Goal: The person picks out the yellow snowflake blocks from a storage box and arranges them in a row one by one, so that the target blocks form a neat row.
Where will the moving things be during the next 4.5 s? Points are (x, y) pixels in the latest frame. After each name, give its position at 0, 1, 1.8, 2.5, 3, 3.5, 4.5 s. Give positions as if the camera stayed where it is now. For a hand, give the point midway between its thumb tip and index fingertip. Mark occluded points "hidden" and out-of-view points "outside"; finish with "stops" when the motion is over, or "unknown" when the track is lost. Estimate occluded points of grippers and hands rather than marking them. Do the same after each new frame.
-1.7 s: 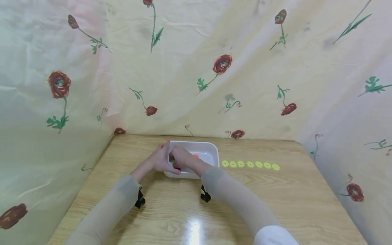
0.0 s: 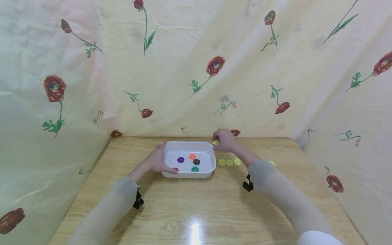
yellow snowflake block: (216, 143) (235, 144) (251, 146) (263, 150) (271, 153) (275, 156) (279, 162)
right hand: (220, 144) (240, 145) (255, 148) (267, 151) (275, 154) (279, 157) (284, 163)

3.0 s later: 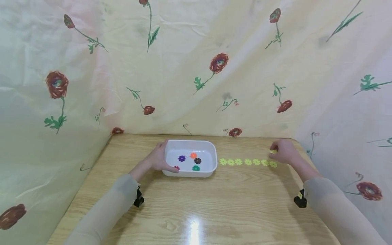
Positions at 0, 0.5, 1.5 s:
yellow snowflake block: (273, 152) (277, 154) (281, 161)
right hand: (277, 153) (281, 155) (285, 162)

